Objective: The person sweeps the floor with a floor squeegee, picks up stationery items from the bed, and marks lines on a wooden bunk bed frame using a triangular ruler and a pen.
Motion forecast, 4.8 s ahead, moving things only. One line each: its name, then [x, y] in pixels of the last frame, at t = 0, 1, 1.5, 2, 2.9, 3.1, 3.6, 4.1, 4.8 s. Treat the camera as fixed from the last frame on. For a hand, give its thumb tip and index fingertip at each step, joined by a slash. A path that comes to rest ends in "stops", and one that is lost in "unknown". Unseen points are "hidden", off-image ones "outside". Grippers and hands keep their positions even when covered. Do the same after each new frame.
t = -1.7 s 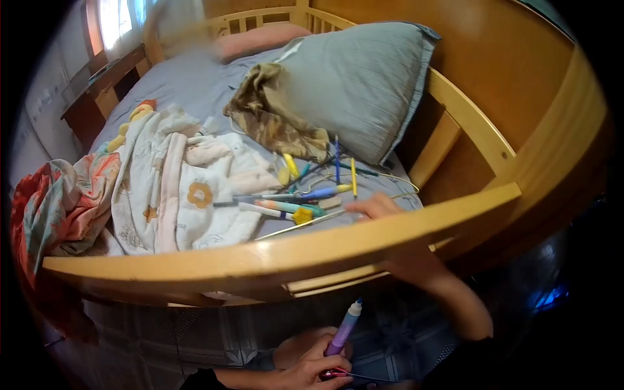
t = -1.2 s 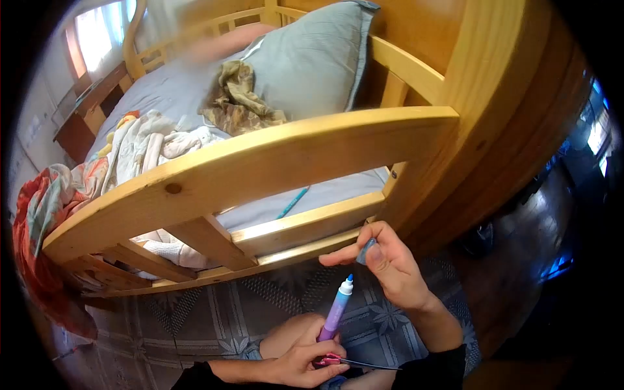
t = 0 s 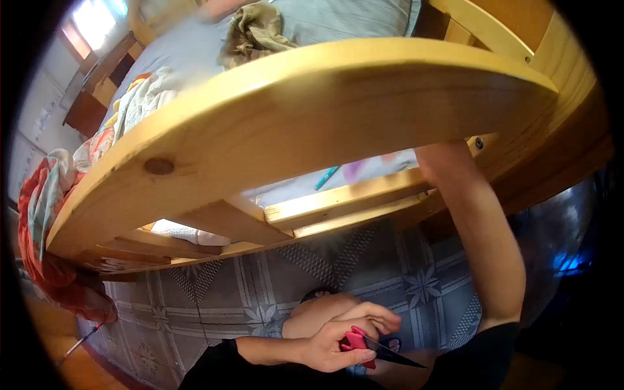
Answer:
triangular ruler with pink handle: [371, 348] [332, 318] [425, 354] [428, 334] [458, 327] [492, 330] [571, 139] [566, 109] [571, 108]
silver and blue pen: hidden [371, 236] [437, 330] [506, 271] [513, 270] [549, 268] [585, 234] [567, 154] [570, 153]
purple marker: [354, 171] [333, 133] [326, 121] stops
left hand: [372, 351]/[374, 341] [340, 326]/[337, 315] [419, 359]/[422, 347] [425, 339]/[431, 329] [455, 334]/[461, 321] [491, 339]/[496, 323] [573, 154]/[566, 140] [561, 121]/[561, 91] [566, 122]/[565, 89]
right hand: [394, 90]/[387, 104] [385, 252]/[404, 245] [440, 327]/[450, 314] [541, 241]/[520, 244] [529, 295]/[527, 245] [527, 307]/[559, 269] [583, 222]/[586, 226] [557, 143]/[571, 145] [558, 140]/[578, 146]

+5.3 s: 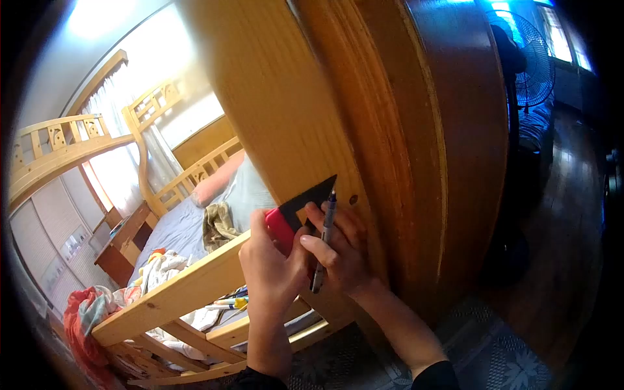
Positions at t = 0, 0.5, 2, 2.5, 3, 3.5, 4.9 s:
triangular ruler with pink handle: [295, 214] [294, 216] [292, 249] [296, 238] [293, 217] [294, 218] [291, 225]
silver and blue pen: [325, 240] [326, 240] hidden [336, 239] [323, 240] [327, 240] [356, 222]
left hand: [302, 226]/[282, 216] [293, 229]/[279, 223] [274, 287]/[269, 248] [274, 276]/[253, 245] [294, 225]/[278, 220] [295, 222]/[280, 225] [293, 219]/[280, 223]
right hand: [307, 245]/[306, 234] [306, 247]/[304, 234] [304, 246]/[313, 236] [311, 252]/[319, 242] [307, 247]/[304, 240] [307, 249]/[308, 238] [309, 212]/[314, 204]

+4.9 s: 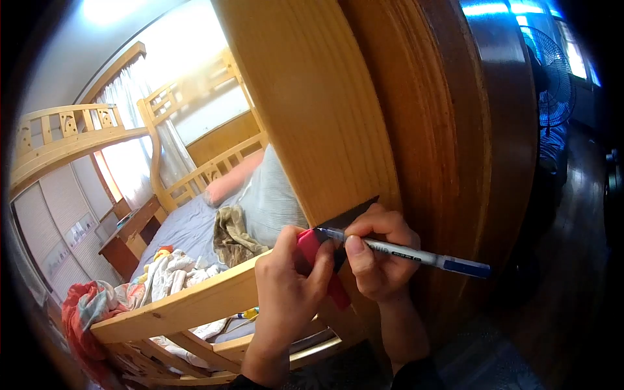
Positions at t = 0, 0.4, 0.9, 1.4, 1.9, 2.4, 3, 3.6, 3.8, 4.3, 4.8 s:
silver and blue pen: [402, 253] [399, 252] [402, 248] [405, 248] [409, 251] [403, 266] [406, 267] [410, 266] [433, 250] [423, 263] [424, 266]
right hand: [351, 239]/[356, 229] [343, 234]/[352, 228] [343, 231]/[349, 224] [345, 231]/[351, 224] [351, 230]/[357, 225] [342, 241]/[352, 231] [350, 240]/[362, 230] [359, 237]/[371, 228] [385, 220]/[391, 210] [373, 228]/[384, 218] [382, 230]/[391, 222]

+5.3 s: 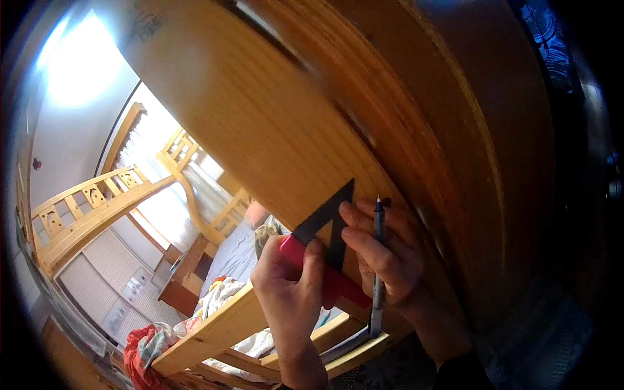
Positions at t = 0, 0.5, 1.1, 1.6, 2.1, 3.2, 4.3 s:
silver and blue pen: [378, 268] [376, 268] [374, 271] [375, 272] [390, 263] [395, 264] [389, 268]
right hand: [351, 248]/[350, 231] [351, 254]/[350, 233] [355, 254]/[353, 233] [350, 252]/[350, 232] [332, 247]/[322, 230] [344, 230]/[340, 218] [326, 244]/[324, 228]

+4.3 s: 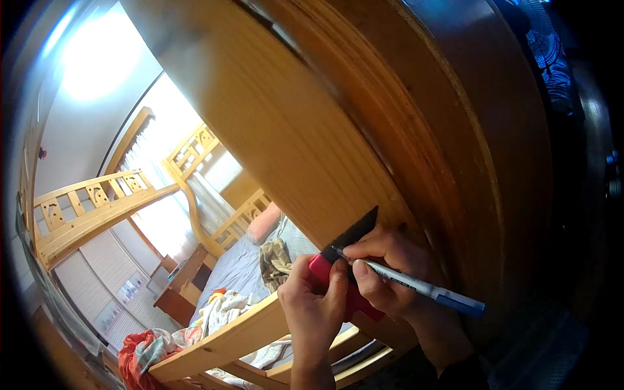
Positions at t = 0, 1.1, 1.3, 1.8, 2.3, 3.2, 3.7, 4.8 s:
triangular ruler with pink handle: [337, 263] [342, 265] [343, 268] [345, 278] [333, 330] [356, 324] [344, 327] [336, 327]
silver and blue pen: [408, 282] [429, 269] [420, 278] [427, 313] [406, 319] [419, 325] [407, 333] [392, 350]
right hand: [356, 261]/[353, 248] [388, 241]/[386, 225] [379, 246]/[379, 229] [415, 300]/[424, 276] [397, 293]/[395, 281] [401, 299]/[420, 280] [397, 306]/[414, 283] [383, 335]/[399, 307]

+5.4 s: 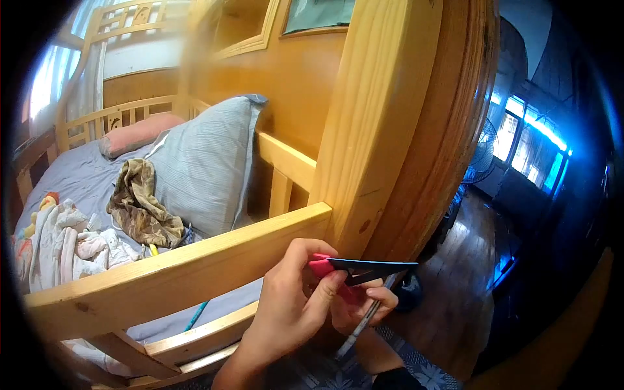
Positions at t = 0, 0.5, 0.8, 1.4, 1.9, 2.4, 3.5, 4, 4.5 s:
triangular ruler with pink handle: [346, 271] [339, 264] [342, 265] [362, 256] [385, 222] [375, 189] [371, 197] [384, 233] [380, 221]
silver and blue pen: [365, 318] [391, 305] [408, 301] [439, 290] [482, 224] [446, 156] [441, 160] [476, 252] [462, 241]
left hand: [340, 271]/[332, 257] [330, 260]/[316, 247] [331, 261]/[318, 250] [337, 252]/[342, 259] [357, 259]/[351, 262] [352, 267]/[349, 232] [355, 274]/[348, 226] [349, 273]/[351, 226] [337, 274]/[346, 216]
right hand: [329, 289]/[371, 290] [344, 294]/[390, 278] [365, 291]/[411, 271] [417, 258]/[448, 249] [433, 172]/[466, 154] [392, 124]/[417, 90] [396, 138]/[417, 111] [444, 198]/[479, 191] [434, 191]/[469, 188]

